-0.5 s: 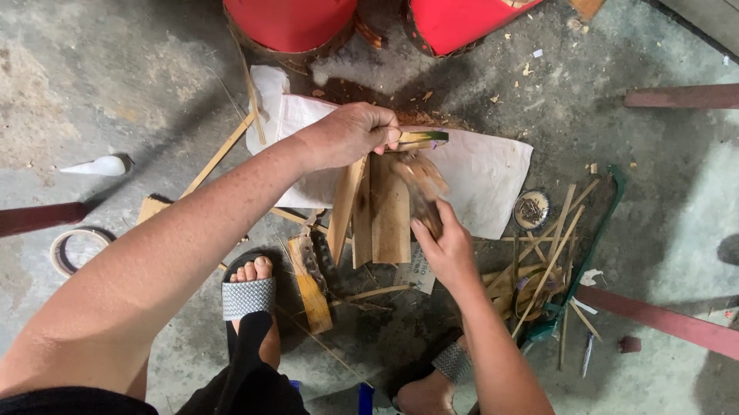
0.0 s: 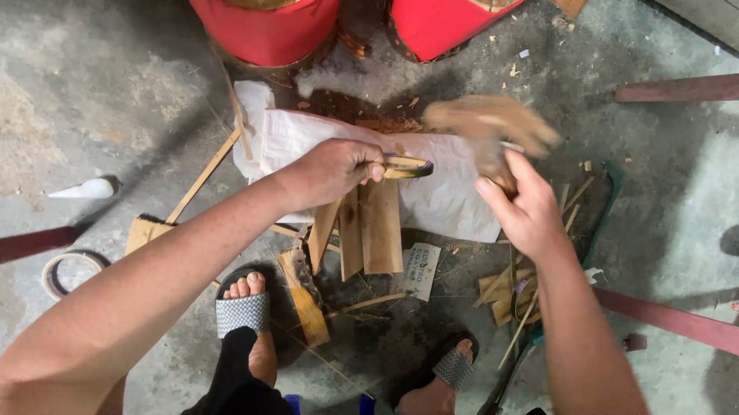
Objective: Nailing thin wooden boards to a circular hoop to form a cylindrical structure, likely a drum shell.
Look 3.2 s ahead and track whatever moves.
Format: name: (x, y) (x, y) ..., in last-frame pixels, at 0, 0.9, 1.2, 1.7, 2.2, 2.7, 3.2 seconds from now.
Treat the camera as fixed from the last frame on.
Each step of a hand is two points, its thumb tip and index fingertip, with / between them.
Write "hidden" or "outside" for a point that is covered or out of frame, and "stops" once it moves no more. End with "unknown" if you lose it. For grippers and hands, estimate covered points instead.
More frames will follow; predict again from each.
rusty claw hammer with wooden handle: (494, 156) (447, 148) (442, 146) (444, 149) (444, 145) (439, 140) (436, 148)
right hand: (477, 187)/(492, 158) (428, 152)/(423, 136) (433, 158)/(440, 162) (428, 157)/(428, 141) (434, 154)/(436, 135) (441, 155)/(444, 139) (438, 168)/(439, 162)

